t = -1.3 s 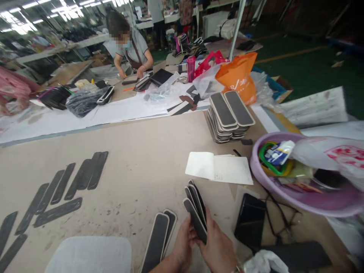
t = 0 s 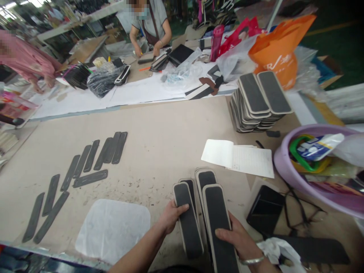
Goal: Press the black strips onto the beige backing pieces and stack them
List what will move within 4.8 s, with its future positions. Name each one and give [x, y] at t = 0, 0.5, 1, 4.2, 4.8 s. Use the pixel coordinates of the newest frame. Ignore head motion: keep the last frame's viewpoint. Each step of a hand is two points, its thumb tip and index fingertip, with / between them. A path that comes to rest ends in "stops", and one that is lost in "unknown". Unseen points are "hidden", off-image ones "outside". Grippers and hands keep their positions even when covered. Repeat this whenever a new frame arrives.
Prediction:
bunch of black-on-beige pieces: [215, 220] [200, 204] [199, 186] [226, 119] [226, 119]
small bunch of black-on-beige pieces: [188, 218] [189, 186] hidden hidden hidden
left hand: [189, 206]/[189, 202] [196, 193]/[198, 189] [176, 177]/[180, 170] [218, 119]/[215, 121] [203, 187]/[204, 187]
right hand: [218, 229]/[211, 209] [204, 211]/[212, 194] [214, 203]/[211, 179] [230, 132]/[241, 130] [228, 167]/[235, 153]

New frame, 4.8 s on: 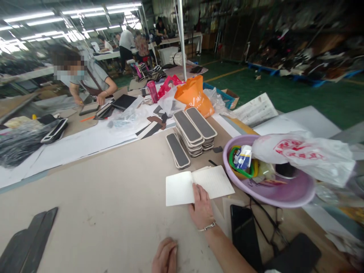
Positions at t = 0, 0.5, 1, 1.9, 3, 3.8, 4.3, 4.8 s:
white lined notebook: [198, 186] [198, 186] [202, 188] [273, 179] [268, 185] [283, 185] [276, 183] [276, 183]
wide black rounded strip: [296, 255] [296, 255] [296, 255] [296, 255] [296, 255] [296, 255] [296, 255] [305, 253]
left hand: [175, 249]/[176, 246] [196, 212]/[195, 203] [188, 194]/[186, 179] [253, 178]/[249, 154] [271, 195]/[277, 198] [291, 209]/[313, 192] outside/[207, 269] outside
right hand: [194, 203]/[194, 184] [200, 230]/[197, 211] outside/[203, 247] unknown

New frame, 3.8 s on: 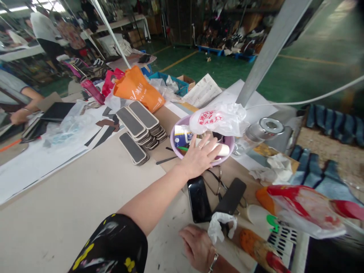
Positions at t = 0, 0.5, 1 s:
wide black rounded strip: [230, 199] [230, 199] [235, 192]
left hand: [212, 166]/[220, 148] [160, 255]/[163, 239] outside

